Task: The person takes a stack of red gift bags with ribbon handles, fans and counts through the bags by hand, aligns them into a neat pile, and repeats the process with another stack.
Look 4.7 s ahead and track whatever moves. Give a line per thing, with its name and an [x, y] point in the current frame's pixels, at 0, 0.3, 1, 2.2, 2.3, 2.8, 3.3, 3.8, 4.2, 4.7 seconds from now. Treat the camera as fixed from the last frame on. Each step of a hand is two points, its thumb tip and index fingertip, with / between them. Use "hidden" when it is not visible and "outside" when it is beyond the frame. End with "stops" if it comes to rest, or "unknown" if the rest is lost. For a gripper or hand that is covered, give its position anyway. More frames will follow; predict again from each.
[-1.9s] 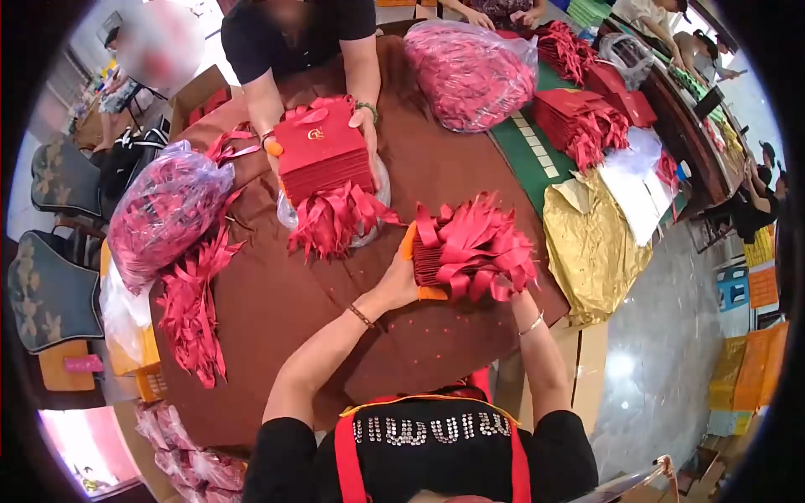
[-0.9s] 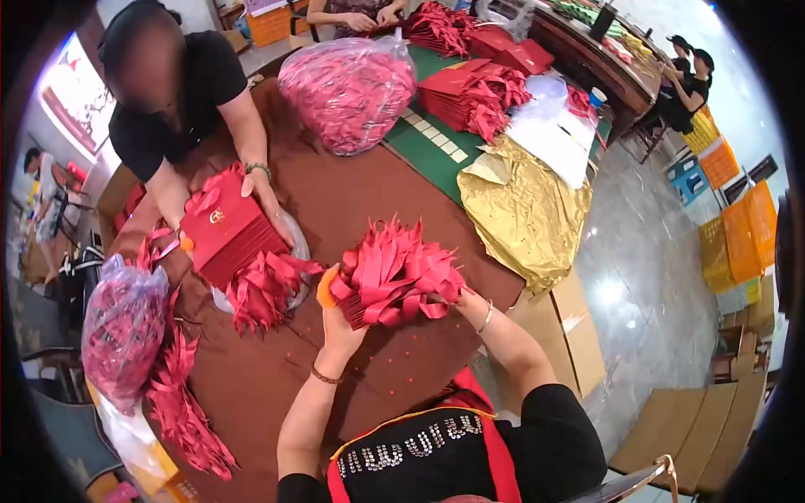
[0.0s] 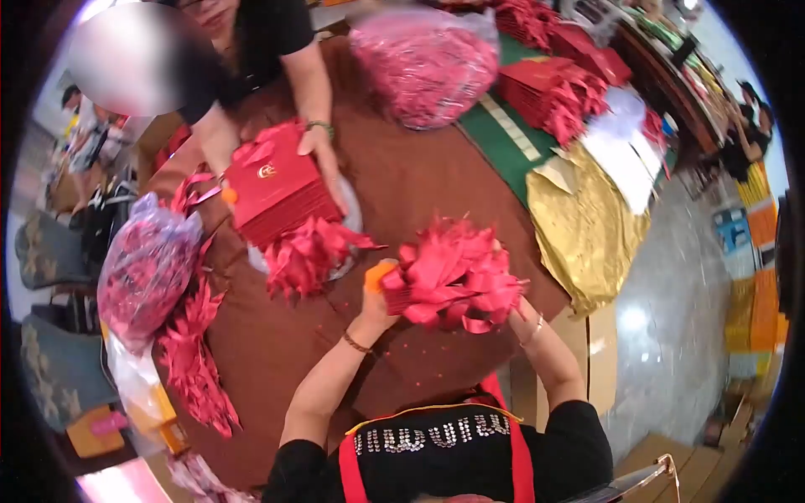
stack of red gift bags with ribbon handles: [449, 282] [448, 275] [419, 269] [382, 294] [384, 310] [381, 343] [383, 316] [391, 296] [394, 313] [392, 304]
left hand: [412, 284]/[400, 265] [413, 287]/[406, 269] [401, 277]/[357, 223] [353, 322]/[327, 299] [356, 329]/[334, 305] [348, 328]/[347, 259] [372, 359]/[337, 302] [379, 325]/[356, 290] [383, 333]/[374, 304] [384, 325]/[377, 301]
right hand: [479, 246]/[450, 251] [488, 238]/[453, 235] [443, 267]/[434, 250] [407, 416]/[394, 384] [420, 400]/[419, 360] [403, 339]/[401, 301] [401, 343]/[398, 306] [403, 320]/[404, 285] [404, 321]/[407, 293] [423, 310]/[431, 251]

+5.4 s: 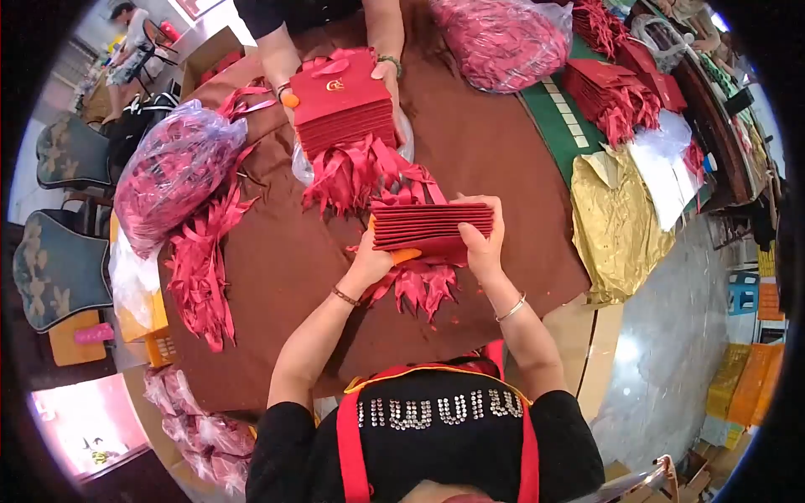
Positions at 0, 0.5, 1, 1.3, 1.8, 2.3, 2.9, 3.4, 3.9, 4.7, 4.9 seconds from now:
stack of red gift bags with ribbon handles: [431, 233] [434, 231] [434, 230] [431, 234] [432, 229] [436, 231] [431, 238] [431, 226] [432, 223] [438, 176] [387, 137]
left hand: [417, 256]/[412, 226] [419, 258]/[396, 198] [390, 202]/[395, 180] [387, 203]/[397, 183] [385, 197]/[392, 177] [409, 214]/[402, 187] [411, 249]/[389, 177] [418, 246]/[381, 167] [417, 249]/[394, 196] [418, 197]/[386, 150] [373, 136]/[354, 106]
right hand: [458, 224]/[468, 202] [442, 247]/[468, 196] [443, 255]/[473, 190] [441, 256]/[491, 184] [442, 252]/[469, 209] [443, 270]/[482, 197] [441, 247]/[471, 209] [441, 236]/[470, 202] [441, 236]/[466, 200] [445, 182]/[489, 129] [405, 105]/[417, 71]

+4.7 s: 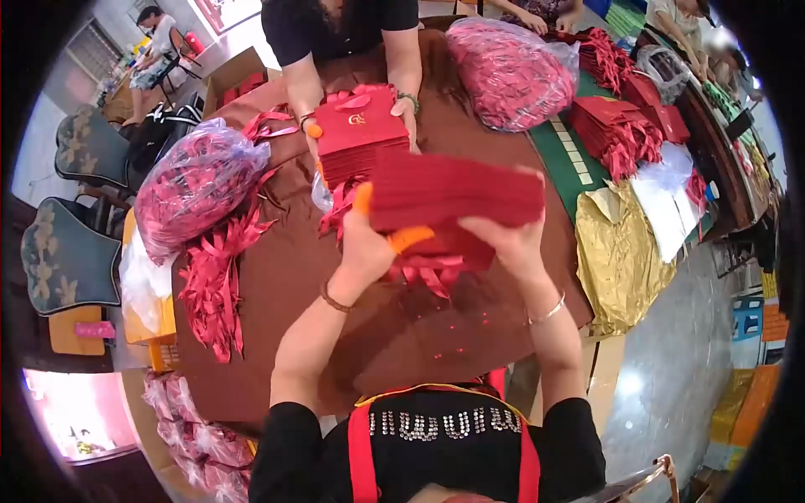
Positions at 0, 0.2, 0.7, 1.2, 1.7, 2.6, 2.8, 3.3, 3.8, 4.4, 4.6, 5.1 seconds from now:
stack of red gift bags with ribbon handles: [450, 211] [406, 175] [334, 108] [359, 104] [349, 103] [346, 47] [351, 85] [356, 103] [353, 106] [354, 112] [354, 109] [360, 113]
left hand: [431, 230]/[405, 186] [393, 172]/[378, 143] [299, 102]/[309, 103] [325, 98]/[335, 99] [324, 90]/[336, 93] [300, 52]/[304, 46] [322, 85]/[331, 84] [328, 104]/[334, 106] [332, 104]/[330, 103] [334, 109]/[328, 103] [341, 106]/[333, 97] [343, 111]/[341, 106]
right hand: [456, 218]/[496, 171] [424, 147]/[435, 115] [339, 92]/[338, 96] [370, 80]/[391, 88] [364, 77]/[378, 87] [368, 39]/[392, 11] [368, 78]/[391, 68] [373, 90]/[391, 82] [376, 92]/[391, 86] [382, 94]/[385, 92] [377, 100]/[384, 72] [385, 95]/[397, 77]

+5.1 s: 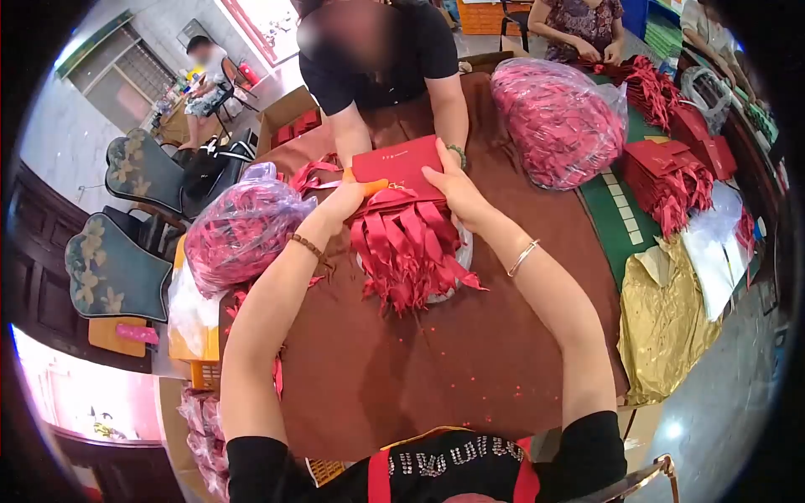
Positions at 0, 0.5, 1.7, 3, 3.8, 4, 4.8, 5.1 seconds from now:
stack of red gift bags with ribbon handles: [662, 174] [662, 174] [662, 174] [659, 177] [652, 173] [662, 190] [573, 324] [577, 319]
left hand: [383, 181]/[382, 173] [377, 181]/[383, 176] [358, 192]/[370, 183] [651, 172]/[649, 167] [641, 199]/[648, 188] [645, 194]/[640, 169] [544, 328]/[545, 290] [544, 332]/[544, 288]
right hand: [424, 166]/[438, 142] [417, 165]/[428, 140] [418, 175]/[448, 160] [662, 190]/[652, 191] [653, 189]/[648, 190] [662, 213]/[658, 212] [584, 359]/[584, 341] [636, 369]/[646, 356]

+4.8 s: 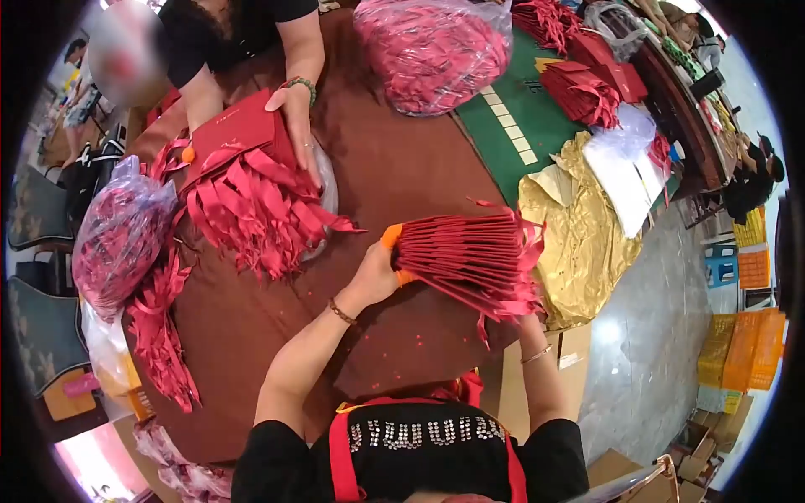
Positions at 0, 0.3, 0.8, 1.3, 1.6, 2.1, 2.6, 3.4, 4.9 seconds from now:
stack of red gift bags with ribbon handles: [465, 259] [467, 255] [459, 257] [448, 278] [443, 288] [434, 293] stops
left hand: [428, 271]/[420, 228] [428, 275]/[419, 226] [427, 290]/[423, 224] [427, 290]/[415, 227] [416, 282]/[416, 248] [411, 333]/[404, 223] [422, 323]/[413, 250] [421, 305]/[409, 263] [449, 307]/[424, 251]
right hand: [489, 292]/[484, 273] [551, 299]/[559, 283] [527, 273]/[535, 233] [530, 255]/[491, 238] [520, 301]/[497, 251] [447, 320]/[513, 270] [439, 314]/[499, 260] [439, 325]/[449, 247] [462, 292]/[453, 266]

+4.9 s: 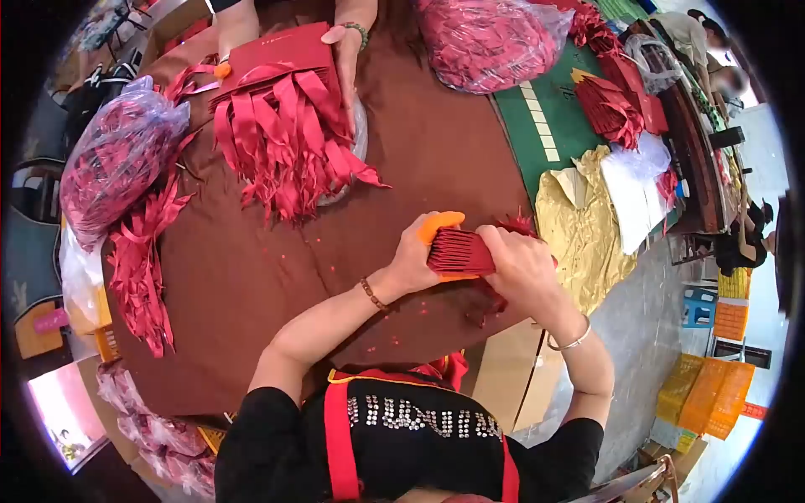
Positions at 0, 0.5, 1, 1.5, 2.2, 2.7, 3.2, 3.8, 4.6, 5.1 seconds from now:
stack of red gift bags with ribbon handles: [478, 253] [470, 250] [487, 272] [497, 269] [508, 279] [504, 270] [504, 269] [521, 269] [467, 246] [466, 244]
left hand: [468, 276]/[456, 215] [457, 264]/[443, 207] [465, 268]/[512, 205] [475, 266]/[511, 230] [475, 279]/[503, 251] [474, 272]/[498, 242] [477, 273]/[504, 239] [491, 257]/[505, 224] [436, 246]/[445, 210] [439, 246]/[441, 208]
right hand: [485, 263]/[484, 235] [482, 262]/[481, 233] [493, 255]/[492, 237] [504, 279]/[512, 246] [502, 295]/[524, 258] [493, 286]/[547, 235] [493, 289]/[538, 232] [524, 305]/[567, 280] [477, 271]/[488, 232] [492, 259]/[484, 230]

